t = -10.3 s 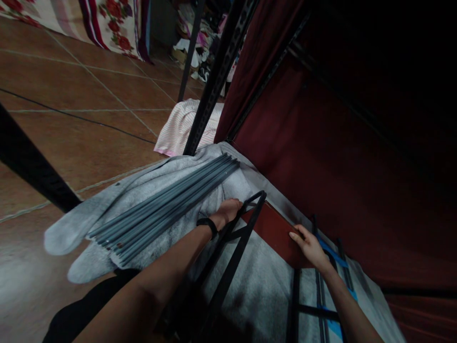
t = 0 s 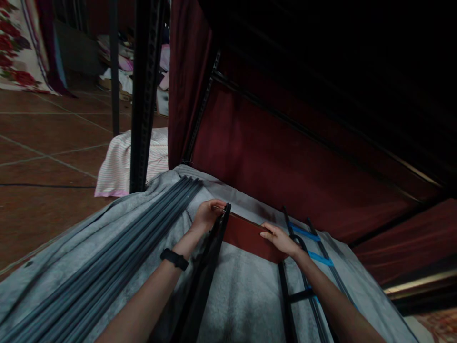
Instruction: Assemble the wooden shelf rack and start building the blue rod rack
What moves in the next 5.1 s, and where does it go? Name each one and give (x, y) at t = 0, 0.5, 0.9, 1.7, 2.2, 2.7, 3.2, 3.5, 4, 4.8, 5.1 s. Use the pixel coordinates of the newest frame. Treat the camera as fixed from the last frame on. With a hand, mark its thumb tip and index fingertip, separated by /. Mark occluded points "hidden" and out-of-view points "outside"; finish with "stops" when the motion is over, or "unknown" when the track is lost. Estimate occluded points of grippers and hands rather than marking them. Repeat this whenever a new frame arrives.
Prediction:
red-brown wooden shelf board: (251, 237) (252, 237) (252, 237) (253, 237) (252, 237) (259, 238) (259, 238) (259, 238) (261, 236) (239, 226) (240, 225)
small silver screw: hidden hidden hidden hidden hidden hidden (279, 238) (385, 302) (366, 275) (321, 251) (322, 250)
left hand: (225, 211)/(226, 207) (225, 215)/(231, 210) (227, 209)/(224, 213) (226, 210)/(225, 208) (176, 234)/(181, 231) (171, 248)/(173, 251) (260, 236)/(253, 227) (355, 290)/(341, 281) (337, 265)/(331, 247) (298, 244)/(300, 237) (299, 245)/(301, 239)

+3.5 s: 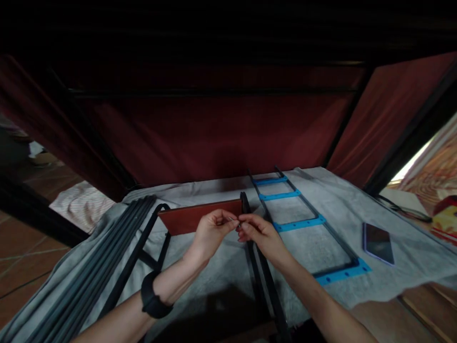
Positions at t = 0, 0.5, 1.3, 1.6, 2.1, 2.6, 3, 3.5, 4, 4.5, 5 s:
small silver screw: (239, 225) (267, 201) (251, 198) (250, 198) (249, 196) stops
left hand: (241, 223)/(236, 221) (253, 205)/(250, 192) (238, 203)/(243, 195) (239, 203)/(244, 196) (239, 203)/(245, 195) (239, 203)/(244, 192) (239, 202)/(245, 192) (241, 202)/(246, 194) (241, 202)/(246, 195) (242, 202)/(245, 194) (241, 202)/(242, 194)
right hand: (244, 224)/(239, 221) (268, 200)/(267, 201) (251, 199)/(251, 199) (248, 198)/(248, 199) (247, 197)/(246, 203) (244, 196)/(244, 202) (245, 197)/(244, 203) (244, 197)/(244, 204) (246, 196)/(245, 201) (250, 219)/(245, 218) (249, 218)/(244, 217)

